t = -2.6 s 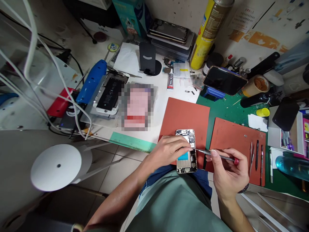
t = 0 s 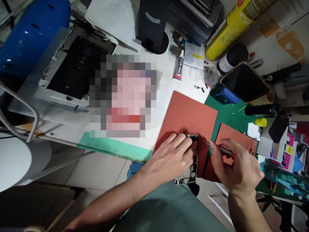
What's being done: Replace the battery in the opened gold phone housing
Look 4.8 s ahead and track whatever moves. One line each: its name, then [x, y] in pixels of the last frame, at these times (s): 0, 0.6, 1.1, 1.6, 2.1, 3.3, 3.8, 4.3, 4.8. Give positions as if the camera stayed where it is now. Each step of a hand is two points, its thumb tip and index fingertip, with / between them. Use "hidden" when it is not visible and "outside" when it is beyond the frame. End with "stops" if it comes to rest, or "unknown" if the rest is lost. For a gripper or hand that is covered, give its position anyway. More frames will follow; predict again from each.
red-capped precision screwdriver: [218, 148] [218, 147] [218, 147] [219, 147] [219, 147] [273, 167] [262, 161] [239, 170] [226, 168]
opened gold phone housing: [187, 160] [187, 160] [187, 160] [187, 160] [187, 159] [198, 162] [197, 163] [196, 166] [195, 168]
left hand: [189, 153]/[186, 155] [189, 152]/[187, 151] [189, 152]/[186, 153] [190, 152]/[188, 151] [189, 152]/[187, 152] [191, 150]/[206, 146] [189, 149]/[196, 148] [197, 161]/[202, 157] [199, 166]/[199, 166]
right hand: [211, 144]/[219, 142] [212, 144]/[218, 142] [211, 143]/[219, 142] [212, 142]/[218, 142] [212, 142]/[218, 142] [273, 166]/[287, 169] [264, 161]/[267, 162] [246, 171]/[245, 167] [229, 166]/[229, 162]

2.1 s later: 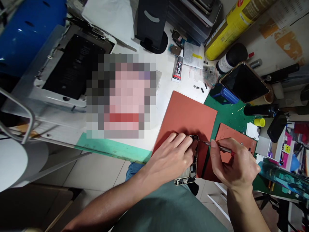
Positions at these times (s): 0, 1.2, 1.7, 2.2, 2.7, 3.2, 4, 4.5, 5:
red-capped precision screwdriver: [218, 147] [271, 166] [261, 161] [238, 170] [225, 168] [229, 175] [231, 181] stops
opened gold phone housing: [186, 160] [197, 163] [197, 164] [196, 166] stops
left hand: [189, 152]/[186, 152] [191, 150]/[205, 147] [188, 149]/[195, 148] [197, 161]/[202, 157] [198, 166]/[198, 166] stops
right hand: [212, 143]/[218, 142] [272, 166]/[285, 169] [263, 160]/[266, 162] [245, 171]/[244, 167] [228, 167]/[228, 162] [228, 175]/[237, 173] [224, 179]/[241, 182] [221, 178]/[240, 181] [218, 178]/[239, 182]

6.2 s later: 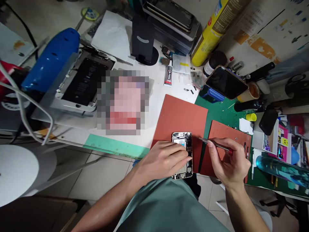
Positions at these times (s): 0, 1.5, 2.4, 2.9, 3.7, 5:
red-capped precision screwdriver: [215, 144] [210, 138] [208, 138] [207, 137] [207, 137] [211, 142]
left hand: [189, 158]/[186, 158] [188, 157]/[186, 160] [189, 156]/[186, 158] [184, 148]/[182, 153] [182, 146]/[181, 152] [182, 146]/[180, 153]
right hand: [209, 144]/[218, 139] [201, 135]/[204, 132] [201, 138]/[201, 135] [202, 137]/[202, 135] [202, 134]/[203, 135] [207, 138]/[212, 143]

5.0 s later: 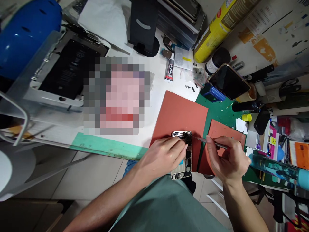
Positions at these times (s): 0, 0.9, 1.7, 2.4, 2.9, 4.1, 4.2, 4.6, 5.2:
red-capped precision screwdriver: [213, 143] [211, 143] [211, 140] [210, 140] [211, 141] [203, 149] stops
opened gold phone housing: [181, 155] [181, 155] [181, 155] [181, 155] [182, 155] [190, 160] [191, 160] [189, 161] [185, 160]
small metal bracket: hidden hidden hidden hidden hidden [231, 137] [230, 136] [231, 136] [188, 133]
left hand: [183, 147]/[180, 153] [182, 146]/[180, 153] [183, 147]/[181, 152] [183, 147]/[181, 153] [183, 147]/[180, 153] [187, 148]/[185, 149] [188, 147]/[186, 149] [187, 145]/[184, 149] [184, 145]/[188, 142]
right hand: [209, 138]/[215, 144] [204, 139]/[209, 143] [205, 138]/[207, 137] [205, 135]/[207, 137] [204, 135]/[205, 138] [237, 138]/[233, 138] [233, 137]/[231, 137] [233, 136]/[230, 137] [194, 131]/[190, 136]

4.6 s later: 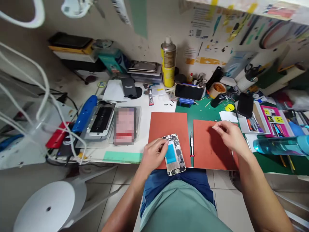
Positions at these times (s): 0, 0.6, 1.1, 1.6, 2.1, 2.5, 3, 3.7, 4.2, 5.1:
red-capped precision screwdriver: [192, 144] [192, 144] [192, 144] [192, 144] [190, 145] [207, 145] [214, 143] [235, 149] [227, 145] [217, 143]
small metal bracket: [213, 128] [174, 136] [174, 135] hidden hidden hidden hidden hidden hidden hidden
left hand: [167, 142]/[168, 146] [167, 144]/[172, 141] [168, 144]/[172, 141] [168, 144]/[173, 139] [171, 144]/[175, 137] [169, 142]/[174, 135] stops
right hand: [214, 126]/[213, 128] [178, 133]/[175, 137] [178, 133]/[175, 136] [188, 136]/[192, 141] [193, 152]/[193, 158] [210, 147]/[212, 147] [214, 144]/[215, 140] [240, 147]/[246, 145] [225, 140]/[236, 139] [215, 139]/[226, 136]

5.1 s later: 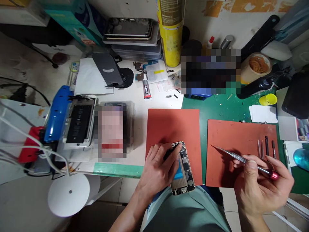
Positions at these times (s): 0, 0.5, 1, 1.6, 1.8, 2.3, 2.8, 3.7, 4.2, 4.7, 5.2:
red-capped precision screwdriver: [247, 162] [291, 161] [287, 161] [219, 192] [198, 197] [191, 196] [192, 212] [193, 210] [192, 212] [193, 201] [193, 199]
opened gold phone housing: [181, 168] [185, 170] [180, 171] [177, 176] [176, 177] [172, 179] stops
left hand: [175, 158]/[184, 144] [174, 156]/[185, 146] [176, 162]/[174, 165] [179, 169]/[181, 160] [178, 171]/[180, 167] [176, 173]/[178, 175] stops
right hand: [247, 160]/[268, 158] [282, 156]/[304, 157] [282, 153]/[297, 151] [229, 167]/[231, 158] [210, 167]/[214, 159] [208, 169]/[213, 160] [208, 178]/[219, 171] [209, 178]/[219, 171] [207, 179]/[218, 172] [210, 177]/[218, 168] [209, 175]/[217, 166]

